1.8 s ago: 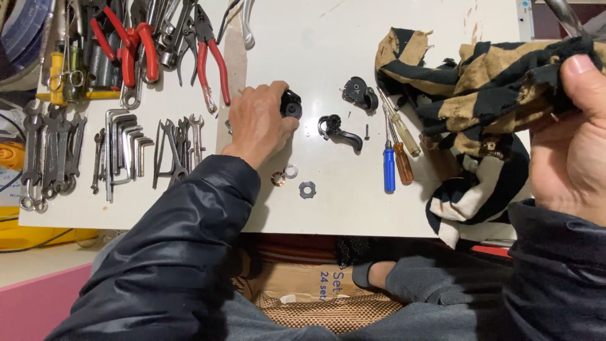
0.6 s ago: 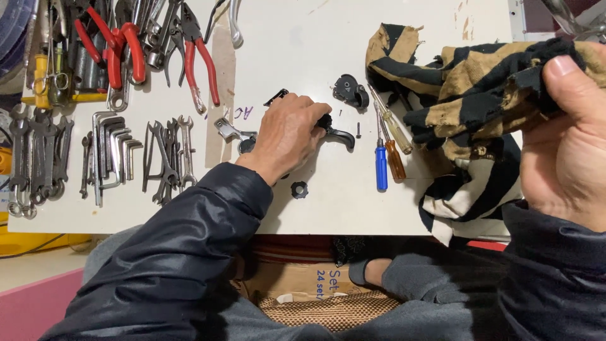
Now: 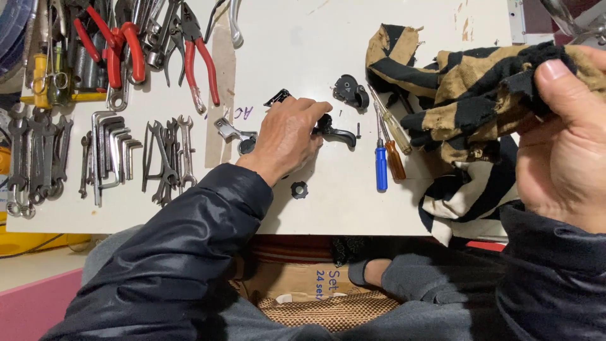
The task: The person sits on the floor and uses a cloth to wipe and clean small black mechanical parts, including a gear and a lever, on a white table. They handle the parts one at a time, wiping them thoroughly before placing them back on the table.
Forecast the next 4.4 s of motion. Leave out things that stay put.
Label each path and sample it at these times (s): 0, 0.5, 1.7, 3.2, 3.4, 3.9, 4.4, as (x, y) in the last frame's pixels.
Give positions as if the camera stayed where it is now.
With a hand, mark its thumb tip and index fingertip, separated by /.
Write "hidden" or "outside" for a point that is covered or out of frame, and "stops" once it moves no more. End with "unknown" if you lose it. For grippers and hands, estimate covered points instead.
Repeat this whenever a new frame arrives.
tan and black striped cloth: (476, 101) (475, 103) (463, 107) (401, 106) (397, 106) (392, 106) (390, 109)
small black ring gear: (323, 123) (327, 125) (326, 106) (374, 138) (379, 141) (371, 134) (361, 125)
black curved lever: (340, 136) (347, 136) (359, 141) hidden hidden hidden hidden
left hand: (316, 140)/(327, 108) (324, 137)/(330, 115) (333, 117)/(335, 96) (363, 147)/(380, 129) (366, 152)/(380, 127) (358, 147)/(371, 122) (357, 144)/(362, 104)
right hand: (555, 75)/(569, 51) (548, 74)/(565, 54) (517, 82)/(528, 61) (394, 143)/(387, 129) (400, 137)/(395, 128) (398, 158)/(380, 149) (409, 138)/(405, 117)

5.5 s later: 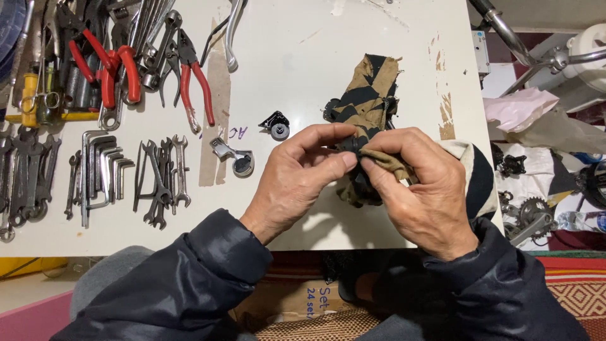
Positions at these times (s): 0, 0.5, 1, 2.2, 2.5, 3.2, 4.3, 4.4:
small black ring gear: (349, 152) (359, 154) (357, 153) (358, 157) (359, 159) (363, 160) (359, 162) (357, 162)
left hand: (349, 164)/(354, 132) (353, 172)/(359, 138) (353, 173)/(358, 143) (356, 171)/(362, 147) (356, 179)/(362, 145) (359, 176)/(364, 154) (355, 185)/(355, 139) (354, 182)/(354, 139)
right hand: (367, 167)/(365, 152) (374, 157)/(373, 149) (371, 167)/(369, 159) (374, 169)/(378, 155) (381, 165)/(385, 146) (380, 166)/(389, 151) (400, 152)/(397, 136) (385, 163)/(382, 143)

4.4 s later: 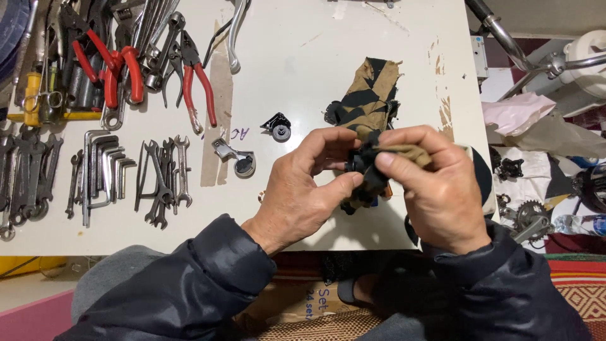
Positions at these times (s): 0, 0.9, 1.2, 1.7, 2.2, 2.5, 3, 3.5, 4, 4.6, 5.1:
left hand: (354, 182)/(355, 138) (347, 180)/(350, 142) (355, 184)/(355, 144) (353, 183)/(357, 147) (353, 181)/(365, 146) (353, 181)/(360, 139) (350, 177)/(357, 141) (354, 179)/(358, 145) stops
right hand: (385, 163)/(383, 143) (363, 180)/(365, 167) (375, 163)/(376, 146) (398, 150)/(397, 135) (398, 150)/(395, 134) (405, 145)/(402, 131) (389, 155)/(386, 141) (401, 146)/(395, 135) stops

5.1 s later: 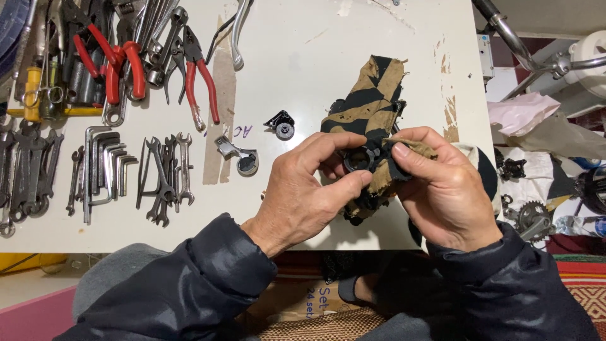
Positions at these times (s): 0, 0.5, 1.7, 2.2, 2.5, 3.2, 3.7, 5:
left hand: (361, 180)/(364, 146) (356, 167)/(360, 137) (344, 167)/(362, 140) (343, 176)/(363, 141) (342, 176)/(359, 140) (340, 177)/(354, 156) (343, 174)/(358, 156) (350, 171)/(355, 150)
right hand: (403, 150)/(397, 139) (402, 148)/(394, 138) (402, 148)/(396, 139) (399, 149)/(395, 141) (399, 150)/(394, 142) (395, 153)/(390, 144) (375, 172)/(368, 156) (376, 175)/(379, 160)

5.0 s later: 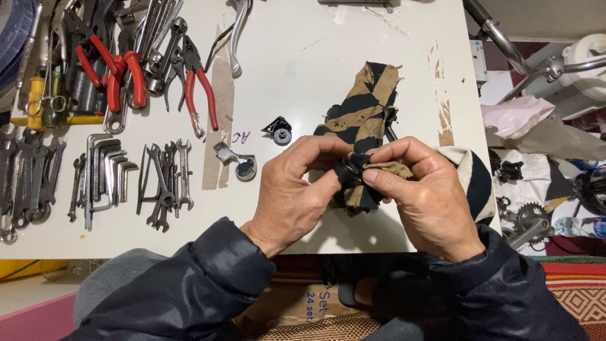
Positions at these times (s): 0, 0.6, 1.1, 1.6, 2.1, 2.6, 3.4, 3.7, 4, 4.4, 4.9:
small black ring gear: (347, 171) (349, 173) (349, 175) (350, 174) (345, 169) (340, 167) (348, 159) (353, 152) (351, 150) (351, 157) (352, 159)
left hand: (345, 174)/(349, 153) (342, 174)/(344, 151) (336, 176)/(351, 162) (341, 175)/(353, 155) (342, 171)/(347, 153) (329, 173)/(344, 152) (339, 165)/(349, 154) (339, 150)/(348, 159) (335, 145)/(346, 160) (333, 143)/(346, 166) (335, 144)/(346, 173)
right hand: (371, 177)/(374, 162) (370, 178)/(372, 163) (369, 178)/(371, 162) (368, 179)/(369, 165) (366, 181)/(367, 167) (355, 187)/(357, 169) (365, 174)/(363, 161) (373, 163)/(365, 154) (375, 160)/(366, 161) (373, 158)/(362, 166) (375, 157)/(361, 167)

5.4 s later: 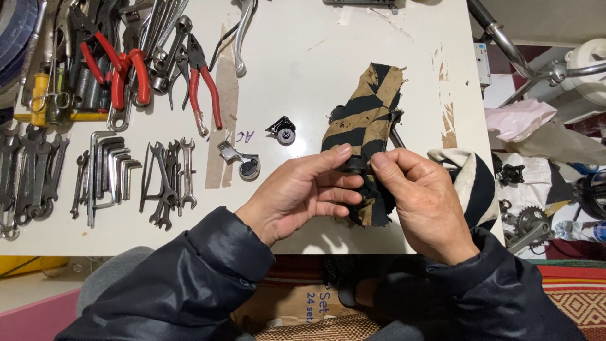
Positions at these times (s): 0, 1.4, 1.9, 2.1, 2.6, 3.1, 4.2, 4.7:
tan and black striped cloth: (366, 133) (364, 132) (363, 133) (362, 132) (362, 135) (361, 151) (449, 142) (450, 144)
small black ring gear: (357, 163) (355, 171) (352, 177) (347, 174) (352, 178) (323, 174) (308, 197) hidden
left hand: (341, 150)/(355, 163) (345, 175)/(349, 179) (342, 180)/(350, 175) (334, 176)/(346, 167) (346, 175)/(352, 173) (317, 171)/(322, 170) (300, 181)/(294, 184) (337, 177)/(341, 160)
right hand: (380, 161)/(366, 170) (366, 186)/(368, 148) (365, 184)/(364, 170) (363, 183)/(358, 171) (366, 182)/(364, 171) (396, 168)/(387, 165) (527, 123)/(530, 117) (516, 124)/(520, 117)

